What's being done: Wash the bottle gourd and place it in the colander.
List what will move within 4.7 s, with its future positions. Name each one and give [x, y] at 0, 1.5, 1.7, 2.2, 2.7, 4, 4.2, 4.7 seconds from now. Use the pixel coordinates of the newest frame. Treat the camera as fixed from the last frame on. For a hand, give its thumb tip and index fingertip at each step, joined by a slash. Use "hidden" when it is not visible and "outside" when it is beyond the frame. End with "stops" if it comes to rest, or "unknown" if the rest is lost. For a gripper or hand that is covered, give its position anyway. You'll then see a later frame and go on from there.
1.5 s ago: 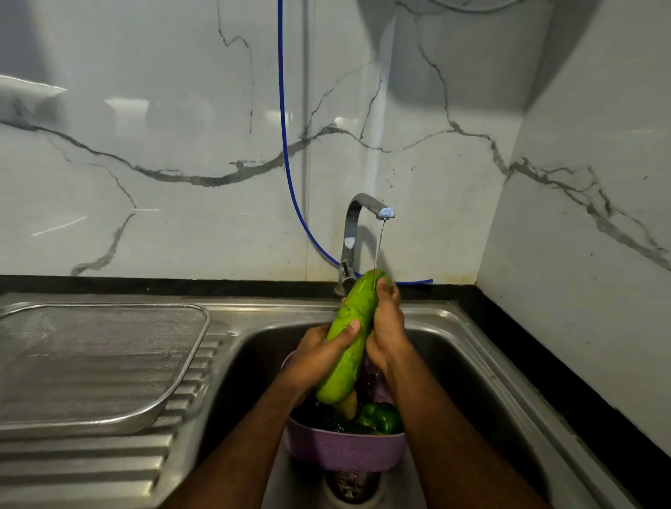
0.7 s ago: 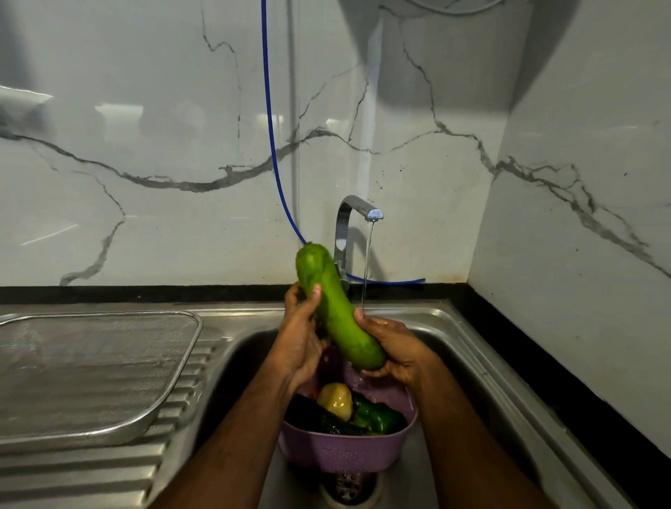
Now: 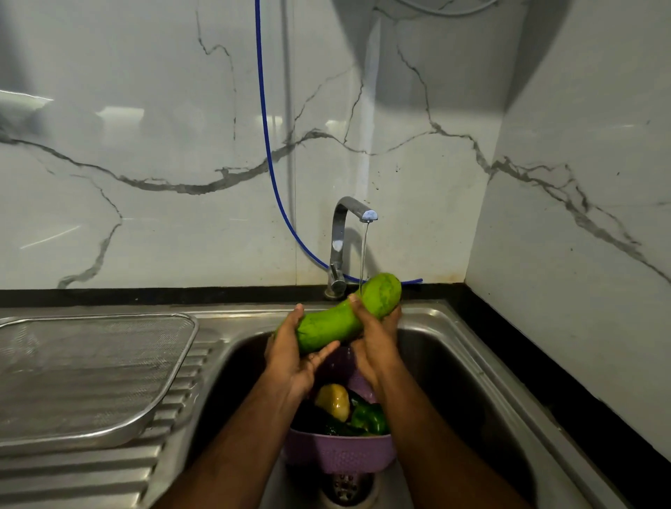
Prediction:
light green bottle gourd: [346, 318] [327, 322] [319, 319] [339, 322] [351, 309] [322, 316] [329, 318] [344, 315]
left hand: [307, 304]/[307, 316] [302, 379]/[291, 337] [299, 379]/[291, 345] [334, 362]/[324, 352] [333, 308]/[357, 347] [277, 303]/[285, 315] [285, 315]/[299, 330] [302, 318]/[316, 334]
right hand: [350, 296]/[386, 288] [376, 284]/[363, 282] [362, 280]/[350, 274] [367, 276]/[352, 279] [336, 288]/[334, 291] [356, 295]/[363, 288] [364, 291]/[375, 282] [387, 277]/[398, 280]

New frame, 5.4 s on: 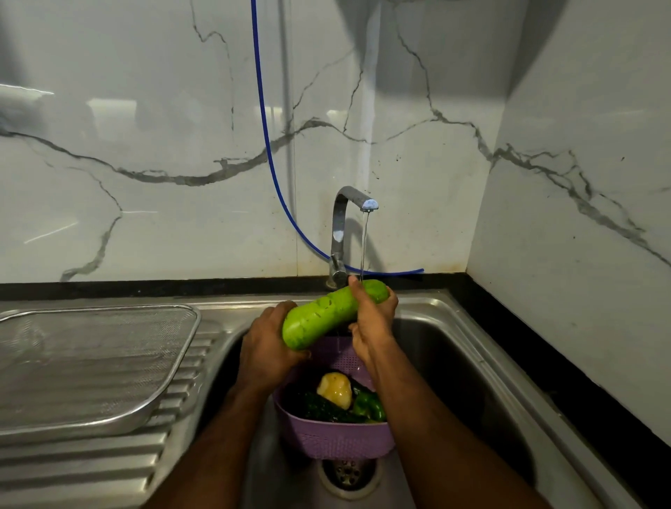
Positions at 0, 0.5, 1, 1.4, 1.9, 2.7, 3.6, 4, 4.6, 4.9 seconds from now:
light green bottle gourd: [332, 311] [318, 309] [307, 308] [305, 308] [316, 316] [341, 318] [366, 303] [340, 327] [295, 318] [252, 299]
left hand: [313, 355]/[299, 310] [292, 367]/[282, 320] [295, 373]/[280, 330] [293, 375]/[283, 332] [308, 340]/[305, 336] [313, 314]/[339, 345] [345, 346]/[329, 304] [316, 357]/[306, 344] [164, 332]/[138, 340] [91, 342]/[65, 352]
right hand: [343, 281]/[375, 284] [364, 277]/[347, 272] [354, 270]/[339, 266] [352, 268]/[336, 261] [372, 264]/[358, 258] [364, 267]/[354, 275] [351, 285]/[358, 299] [328, 306]/[345, 310] [266, 315]/[289, 288] [216, 301]/[242, 264]

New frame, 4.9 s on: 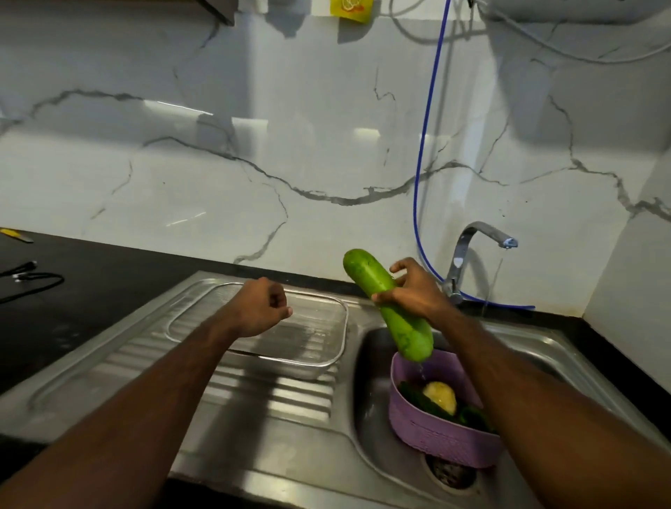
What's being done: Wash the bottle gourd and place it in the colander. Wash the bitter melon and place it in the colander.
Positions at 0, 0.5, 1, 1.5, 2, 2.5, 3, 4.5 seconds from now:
light green bottle gourd: [391, 303] [286, 292] [280, 315] [284, 313] [274, 311] stops
dark green bitter melon: [424, 403] [424, 403] [424, 403] [424, 403] [424, 403] [424, 403] [435, 387] [469, 342]
left hand: [291, 311]/[281, 314] [233, 318]/[219, 319] [213, 326]/[213, 329] [249, 315]/[244, 315] [425, 323]/[421, 324] [422, 363]/[428, 364] [411, 333]/[413, 329] [477, 346]/[472, 336]
right hand: [371, 300]/[389, 274] [262, 286]/[268, 273] [261, 305]/[267, 296] [287, 306]/[291, 291] [446, 320]/[440, 318] [431, 398]/[435, 393] [425, 387]/[430, 382] [475, 315]/[463, 318]

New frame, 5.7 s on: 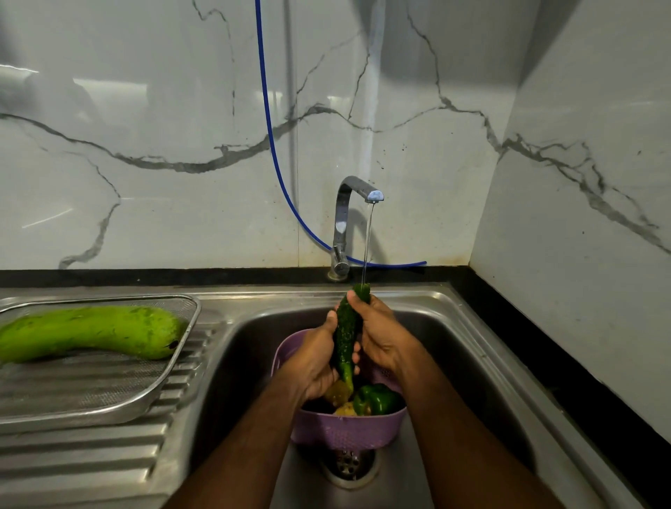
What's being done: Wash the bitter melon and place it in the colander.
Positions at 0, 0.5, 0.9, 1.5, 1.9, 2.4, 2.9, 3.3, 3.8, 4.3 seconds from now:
dark green bitter melon: [347, 331] [346, 323] [352, 326] [357, 317] [363, 313] [367, 309] [347, 316] [353, 329] [359, 307] [362, 312]
left hand: [334, 310]/[363, 337] [333, 308]/[367, 330] [328, 308]/[365, 332] [352, 322]/[355, 315] [364, 330]/[361, 312] [341, 310]/[321, 319] [339, 311]/[339, 309] [357, 331]/[356, 308] [346, 318]/[360, 336] [352, 318]/[370, 336]
right hand: [348, 292]/[344, 298] [334, 317]/[346, 295] [363, 292]/[362, 292] [352, 320]/[355, 288] [369, 287]/[362, 289] [369, 298]/[390, 288] [365, 295]/[346, 303] [347, 311]/[340, 314] [364, 300]/[356, 301] [359, 293]/[360, 300]

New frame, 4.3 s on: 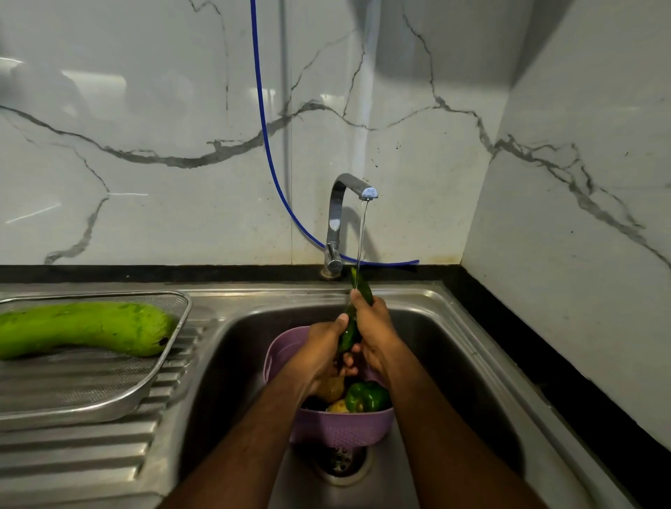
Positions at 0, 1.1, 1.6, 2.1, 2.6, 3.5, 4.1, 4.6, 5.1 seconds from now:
dark green bitter melon: [355, 310] [363, 302] [363, 295] [365, 296] [368, 295] [352, 301] [347, 311] stops
left hand: [345, 315]/[363, 333] [342, 313]/[356, 314] [341, 314]/[351, 306] [325, 319]/[330, 298] [339, 311]/[345, 308] [353, 320]/[347, 310] [354, 346]/[340, 317] [351, 342]/[339, 314] [347, 350]/[335, 325]
right hand: [353, 290]/[353, 297] [359, 287]/[367, 290] [340, 303]/[344, 296] [340, 314]/[353, 299] [361, 287]/[360, 293] [367, 281]/[356, 290] [365, 281]/[346, 290] [358, 285]/[349, 294] [359, 285]/[347, 287]

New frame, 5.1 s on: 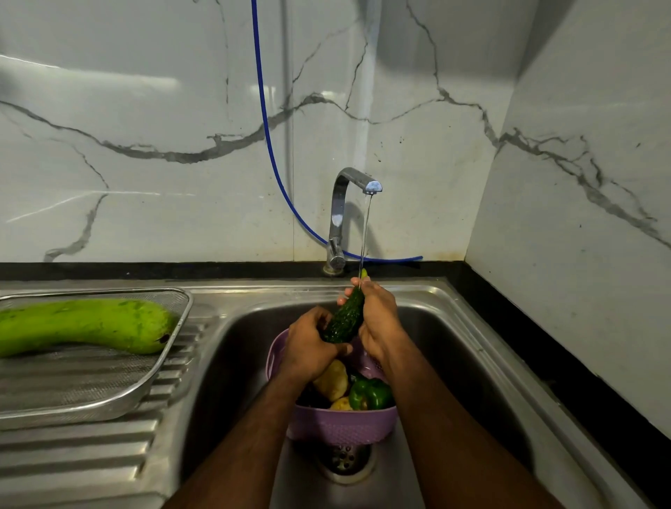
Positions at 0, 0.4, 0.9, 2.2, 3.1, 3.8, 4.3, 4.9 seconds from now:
dark green bitter melon: [349, 313] [349, 313] [343, 321] [343, 341] [364, 305] [356, 297] [364, 285] [353, 282]
left hand: [350, 347]/[338, 322] [351, 348]/[338, 323] [333, 314]/[359, 328] [344, 321]/[357, 349] [359, 330]/[357, 323] [337, 299]/[362, 315] [348, 309]/[358, 326] [339, 310]/[355, 323]
right hand: [363, 281]/[350, 283] [361, 280]/[350, 284] [355, 277]/[333, 294] [356, 289]/[343, 300] [371, 270]/[366, 280] [352, 279]/[339, 299] [338, 293]/[355, 282] [344, 292]/[337, 299]

